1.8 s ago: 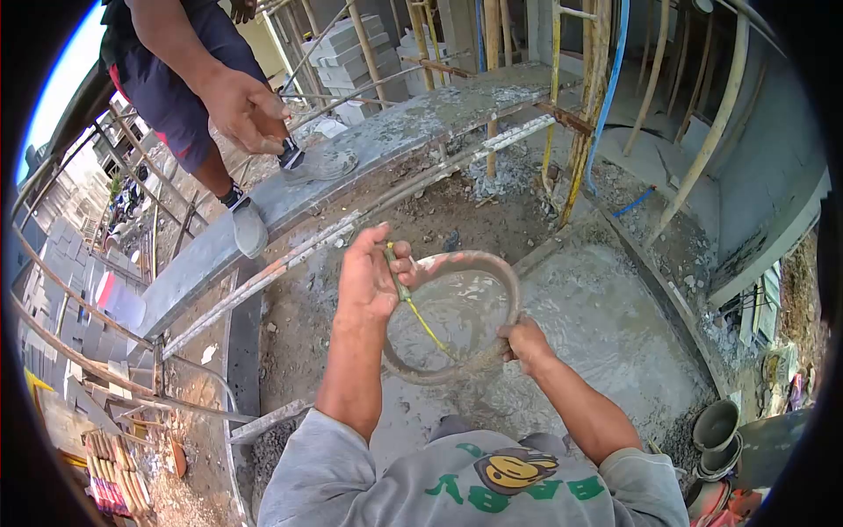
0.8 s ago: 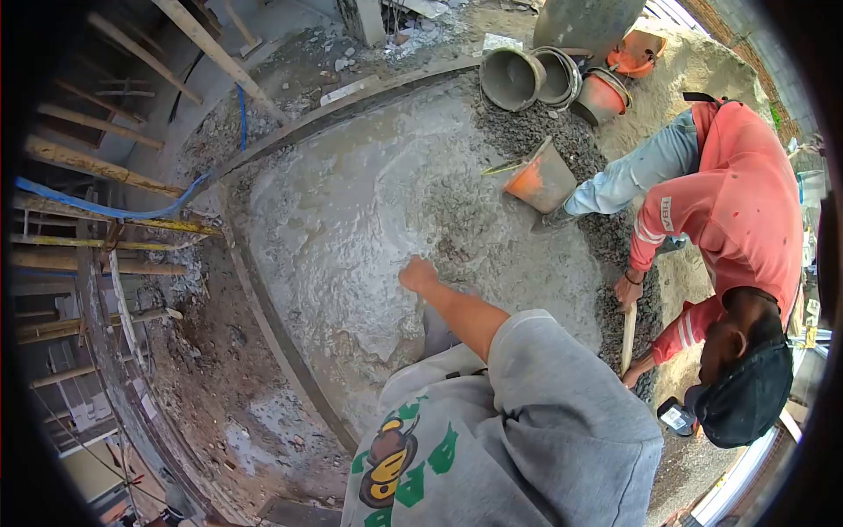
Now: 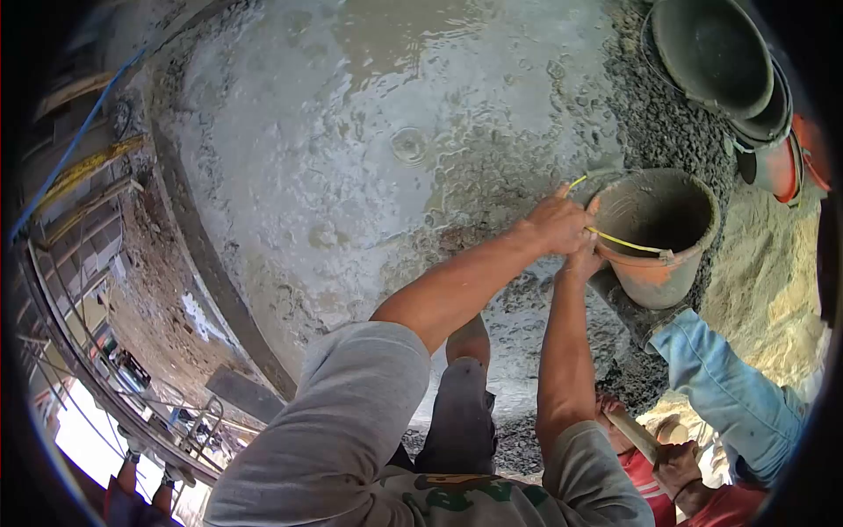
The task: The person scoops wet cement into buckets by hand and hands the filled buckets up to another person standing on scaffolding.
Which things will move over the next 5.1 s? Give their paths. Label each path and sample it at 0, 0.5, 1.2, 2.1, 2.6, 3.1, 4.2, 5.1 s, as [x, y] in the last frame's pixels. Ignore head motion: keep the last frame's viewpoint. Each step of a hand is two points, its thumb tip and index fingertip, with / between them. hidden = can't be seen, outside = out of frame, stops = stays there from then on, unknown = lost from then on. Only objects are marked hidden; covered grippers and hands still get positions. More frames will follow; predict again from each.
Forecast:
orange bucket with yellow handle: [655, 235] [284, 167] [268, 330] outside [179, 513] hidden hidden hidden
left hand: [588, 240]/[586, 231] [283, 239]/[290, 223] [283, 385]/[291, 398] outside outside [126, 503]/[125, 495] [195, 448]/[200, 436] [198, 452]/[202, 439]
right hand: [592, 232]/[587, 234] [337, 195]/[345, 200] [286, 341]/[264, 316] [312, 382]/[306, 357] [530, 483]/[536, 477] [455, 424]/[466, 407] [417, 472]/[418, 468] [428, 459]/[430, 456]

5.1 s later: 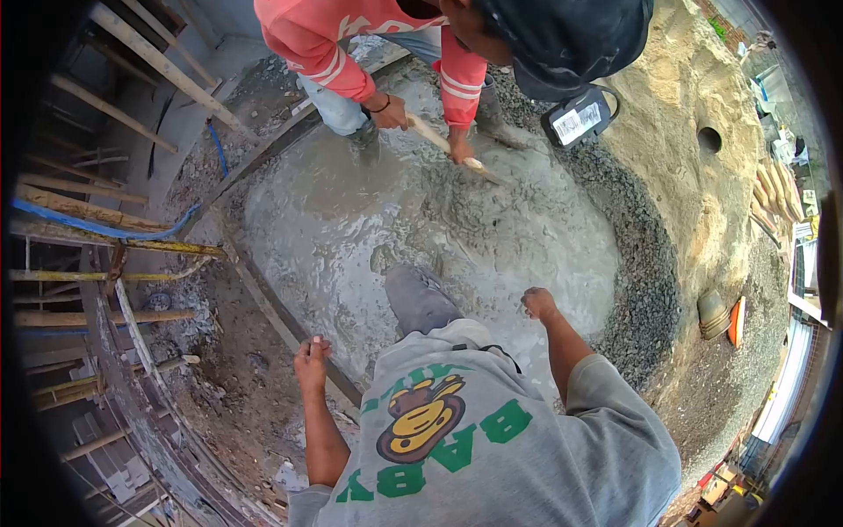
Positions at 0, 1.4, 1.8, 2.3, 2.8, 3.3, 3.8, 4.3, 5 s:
left hand: [316, 338]/[321, 339] [336, 347]/[340, 346] [333, 332]/[337, 332] [344, 345]/[349, 345] [349, 343]/[355, 343] [354, 336]/[359, 337] [342, 344]/[348, 346] stops
right hand: [528, 310]/[527, 306] [534, 315]/[532, 308] [525, 322]/[526, 315] [530, 322]/[528, 319] [527, 324]/[528, 316] [539, 331]/[537, 326] [519, 326]/[519, 320] [529, 327]/[527, 319] [529, 303]/[524, 298]

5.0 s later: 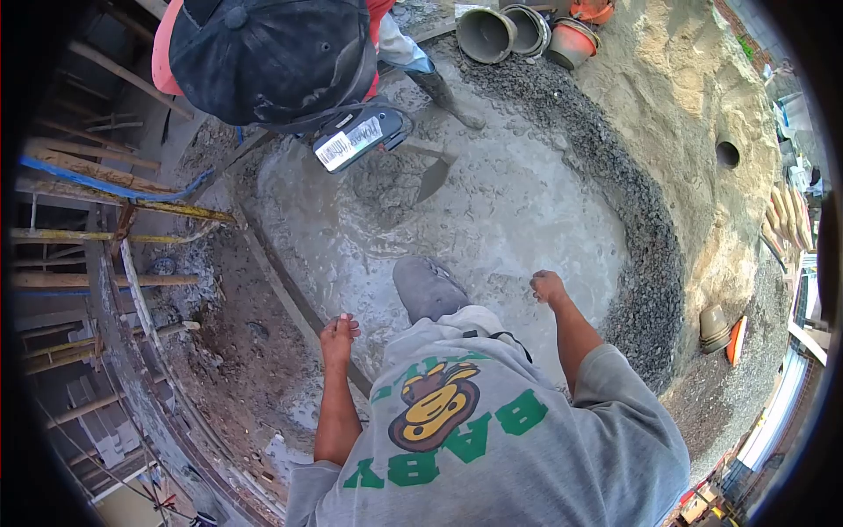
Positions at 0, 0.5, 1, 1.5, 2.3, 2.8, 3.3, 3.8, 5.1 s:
left hand: [344, 315]/[351, 319] [348, 315]/[353, 320] [350, 308]/[356, 314] [346, 318]/[355, 324] [342, 314]/[349, 322] [347, 307]/[354, 315] [346, 314]/[355, 322] [351, 308]/[360, 316] [355, 311]/[368, 318]
right hand: [536, 292]/[532, 287] [526, 301]/[526, 297] [534, 300]/[532, 298] [525, 301]/[524, 294] [517, 299]/[516, 298] [526, 308]/[526, 309] [526, 291]/[526, 291] [533, 293]/[534, 294] [548, 319]/[547, 314]

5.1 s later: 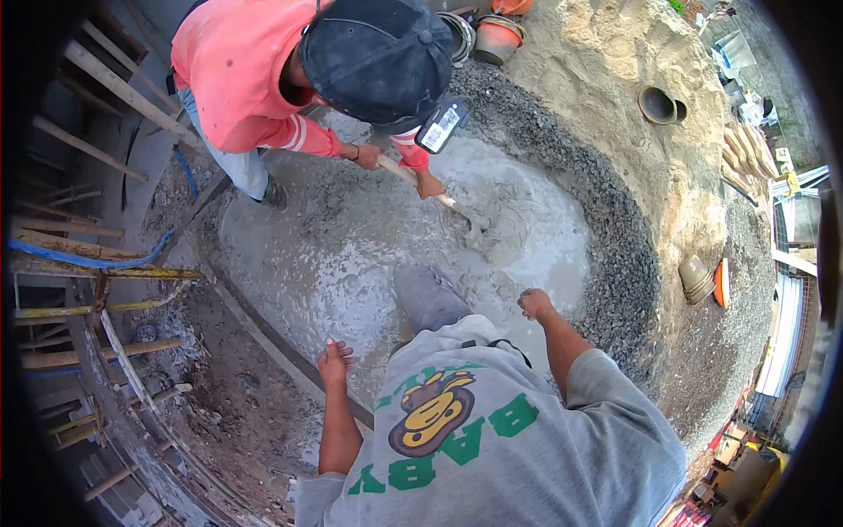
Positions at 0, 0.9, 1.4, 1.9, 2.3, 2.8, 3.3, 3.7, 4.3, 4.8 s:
left hand: [330, 340]/[345, 345] [335, 352]/[351, 357] [329, 342]/[344, 348] [331, 352]/[348, 357] [333, 361]/[350, 365] [330, 355]/[350, 360] [327, 356]/[345, 361] [333, 366]/[353, 370] [333, 358]/[353, 364] [331, 346]/[351, 352]
right hand: [521, 309]/[519, 304] [513, 285]/[511, 278] [519, 294]/[516, 286] [510, 299]/[508, 292] [506, 287]/[505, 280] [516, 292]/[513, 284] [511, 286]/[511, 278] [508, 292]/[508, 284] [512, 288]/[508, 281] [520, 278]/[516, 275]

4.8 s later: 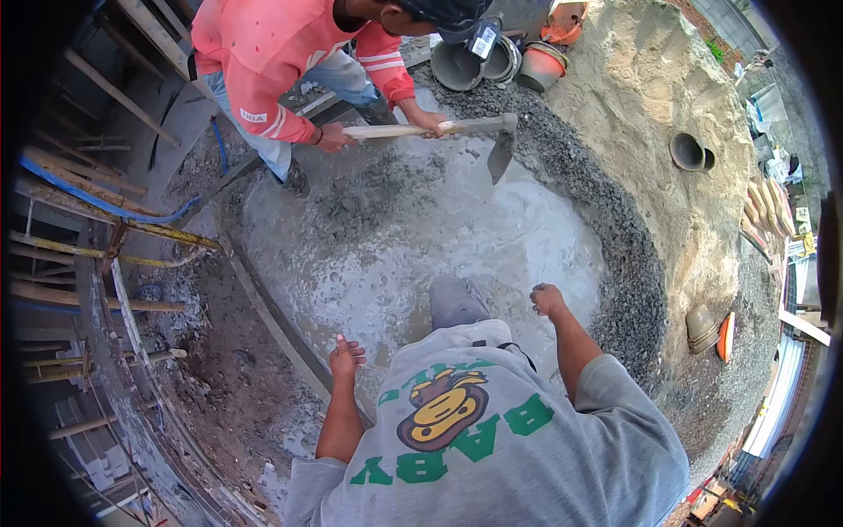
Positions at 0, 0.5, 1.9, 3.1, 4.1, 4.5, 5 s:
left hand: [339, 335]/[357, 345] [336, 352]/[355, 361] [345, 311]/[364, 321] [335, 336]/[356, 345] [383, 285]/[397, 298] [380, 271]/[393, 284] [350, 310]/[367, 318]
right hand: [532, 300]/[529, 296] [524, 310]/[522, 307] [553, 298]/[550, 290] [552, 297]/[552, 295] [558, 280]/[556, 275] [559, 300]/[558, 298] [556, 291]/[553, 286]

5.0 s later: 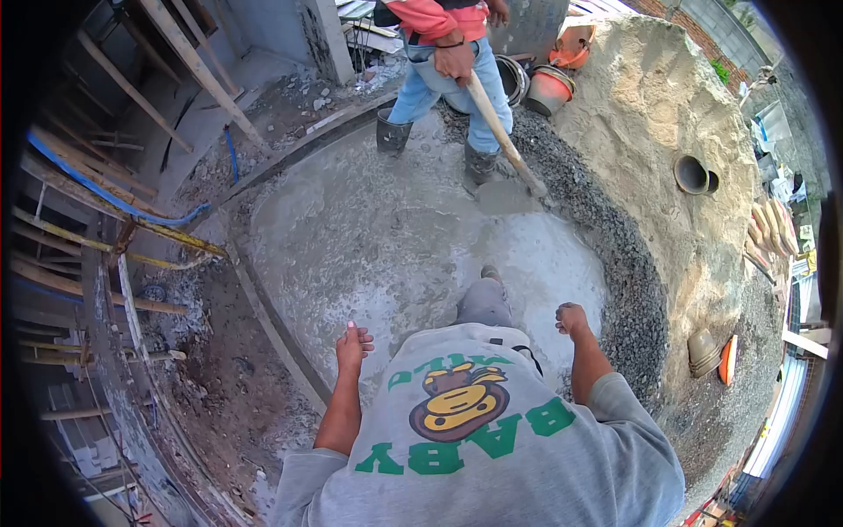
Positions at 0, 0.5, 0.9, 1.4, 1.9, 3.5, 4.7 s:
gray cement-coated bucket: [466, 86] [466, 86] [466, 86] [466, 86] [471, 97] [356, 338] hidden
left hand: [350, 323]/[366, 333] [342, 336]/[359, 344] [340, 319]/[355, 328] [391, 176]/[394, 186] [446, 113]/[435, 120] [334, 308]/[344, 316] [122, 358]/[113, 370]
right hand: [556, 314]/[553, 309] [553, 325]/[553, 326] [511, 235]/[508, 233] [481, 85]/[491, 78] [492, 85]/[491, 79] [391, 317]/[391, 319] [408, 193]/[415, 197]

